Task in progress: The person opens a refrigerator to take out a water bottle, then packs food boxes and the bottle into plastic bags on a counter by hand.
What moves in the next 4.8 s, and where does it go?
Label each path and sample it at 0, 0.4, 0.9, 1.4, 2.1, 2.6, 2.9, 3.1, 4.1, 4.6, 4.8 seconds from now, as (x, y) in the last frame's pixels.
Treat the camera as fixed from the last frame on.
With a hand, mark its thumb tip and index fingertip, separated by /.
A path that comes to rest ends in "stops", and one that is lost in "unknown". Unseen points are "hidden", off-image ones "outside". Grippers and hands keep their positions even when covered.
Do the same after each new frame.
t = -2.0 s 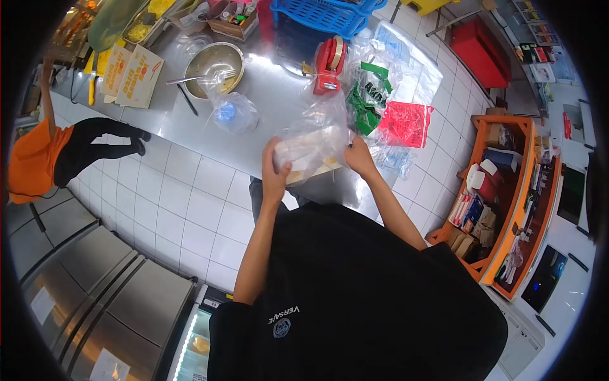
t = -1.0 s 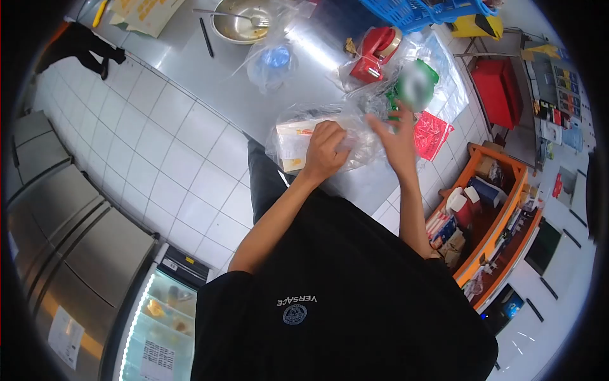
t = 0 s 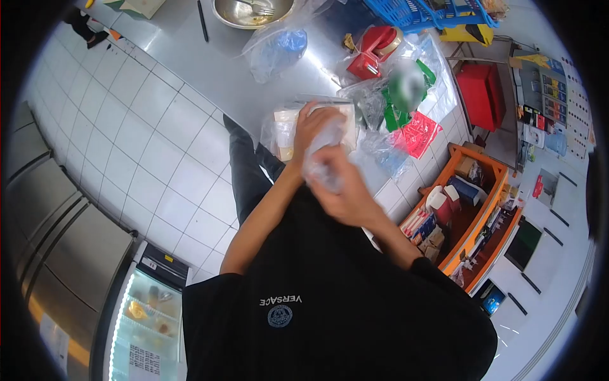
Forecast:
food box in clear plastic bag: (312, 130) (313, 132) (317, 133) (365, 168) (327, 110) (324, 110) (322, 110) (321, 110) (355, 120) stops
left hand: (343, 137)/(342, 120) (342, 134)/(332, 130) (345, 135)/(337, 131) (374, 132)/(356, 114) (348, 123)/(352, 117) unknown
right hand: (311, 180)/(318, 149) (304, 182)/(314, 149) (325, 183)/(338, 150) (383, 153)/(362, 123) outside unknown

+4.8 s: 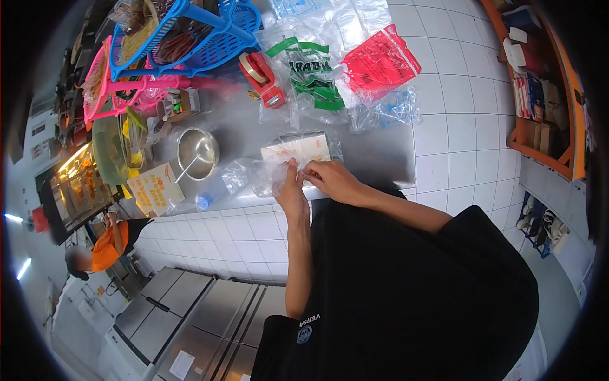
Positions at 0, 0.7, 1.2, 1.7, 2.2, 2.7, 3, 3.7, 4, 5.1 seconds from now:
food box in clear plastic bag: (297, 153) (295, 153) (295, 154) (294, 154) (294, 153) (294, 157) (295, 159) (291, 172) (283, 173) (232, 189)
blue-capped water bottle in clear plastic bag: (225, 185) (225, 185) (225, 185) (225, 185) (225, 185) (225, 185) (225, 185) (225, 185) (225, 185) (253, 187)
left hand: (292, 163)/(286, 160) (294, 166)/(291, 161) (292, 166)/(287, 162) (296, 165)/(290, 161) (296, 166)/(289, 161) (300, 169)/(294, 162) (302, 171)/(301, 168) (294, 177)/(280, 175) (298, 199)/(292, 190) (210, 207)/(215, 202)
right hand: (308, 180)/(311, 173) (303, 168)/(301, 163) (313, 172)/(314, 173) (305, 168)/(308, 165) (302, 166)/(301, 162) (300, 159)/(298, 158) (308, 150)/(306, 152) (270, 160)/(261, 145) (266, 169)/(265, 161) (221, 205)/(221, 192)

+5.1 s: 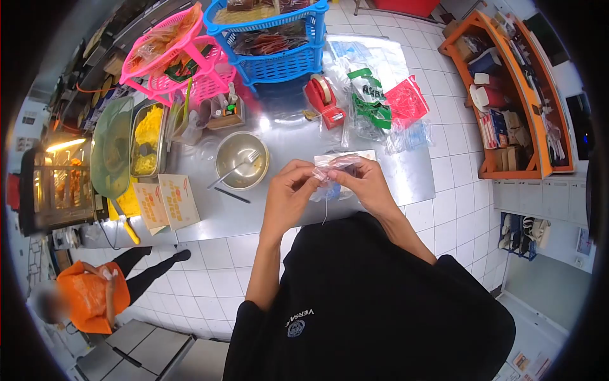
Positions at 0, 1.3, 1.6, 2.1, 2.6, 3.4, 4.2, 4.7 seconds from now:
blue-capped water bottle in clear plastic bag: (325, 186) (326, 191) (324, 198) (300, 198) (309, 204) (308, 207) (308, 204) (320, 199)
left hand: (319, 177)/(323, 174) (321, 197)/(325, 171) (323, 205)/(317, 192) (328, 210)/(329, 193) (320, 221)/(319, 202) (325, 218)/(320, 203) (330, 213)/(324, 202) (329, 208)/(320, 198)
right hand: (332, 176)/(328, 165) (331, 204)/(329, 188) (284, 128)/(283, 121) (215, 95)/(217, 94) (215, 90)/(216, 88) (215, 88)/(217, 86) (214, 91)/(214, 89) (215, 90)/(220, 89)

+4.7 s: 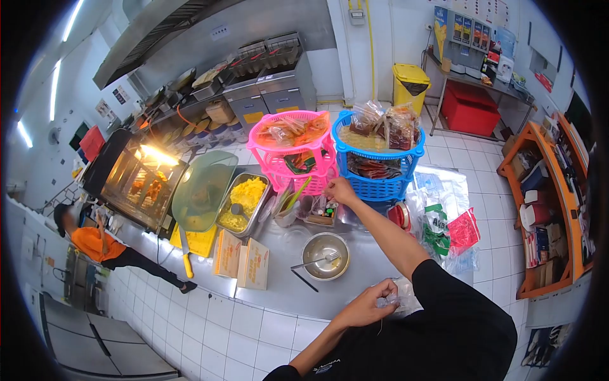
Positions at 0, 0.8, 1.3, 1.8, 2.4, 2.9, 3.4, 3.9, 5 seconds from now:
thin white twist tie: hidden hidden (385, 288) (385, 292) (390, 292) (390, 299) (377, 298) (377, 297) (369, 281)
left hand: (397, 305)/(394, 297) (391, 294)/(387, 283) (385, 295)/(387, 285) (385, 296)/(387, 289) (388, 299)/(387, 289) (376, 298)/(375, 294) (361, 290)/(360, 286) (371, 295)/(365, 289) (367, 290)/(365, 284)
right hand: (322, 191)/(326, 192) (412, 280)/(413, 280) (404, 310)/(407, 311) (405, 304)/(400, 304) (400, 307)/(398, 307) (397, 305)/(397, 304) (384, 303)/(385, 299) (382, 301)/(382, 296) (376, 304)/(381, 301)

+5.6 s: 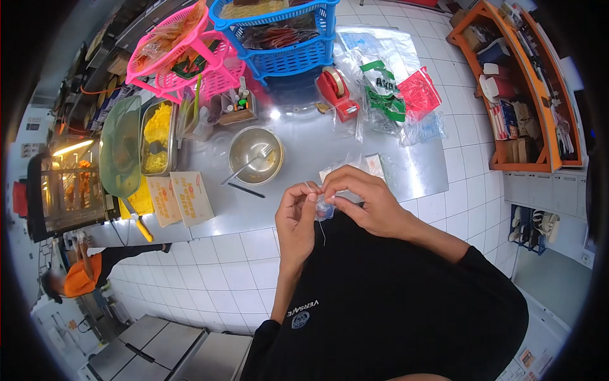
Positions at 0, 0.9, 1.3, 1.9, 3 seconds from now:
food box in clear plastic bag: (358, 171) (358, 171) (358, 171) (358, 171) (346, 181)
blue-capped water bottle in clear plastic bag: (324, 208) (327, 207) (327, 206) (328, 208) (312, 202)
right hand: (333, 202)/(329, 194) (336, 194)/(325, 184) (334, 195)/(324, 185) (329, 191)/(327, 188) (369, 162)/(364, 147)

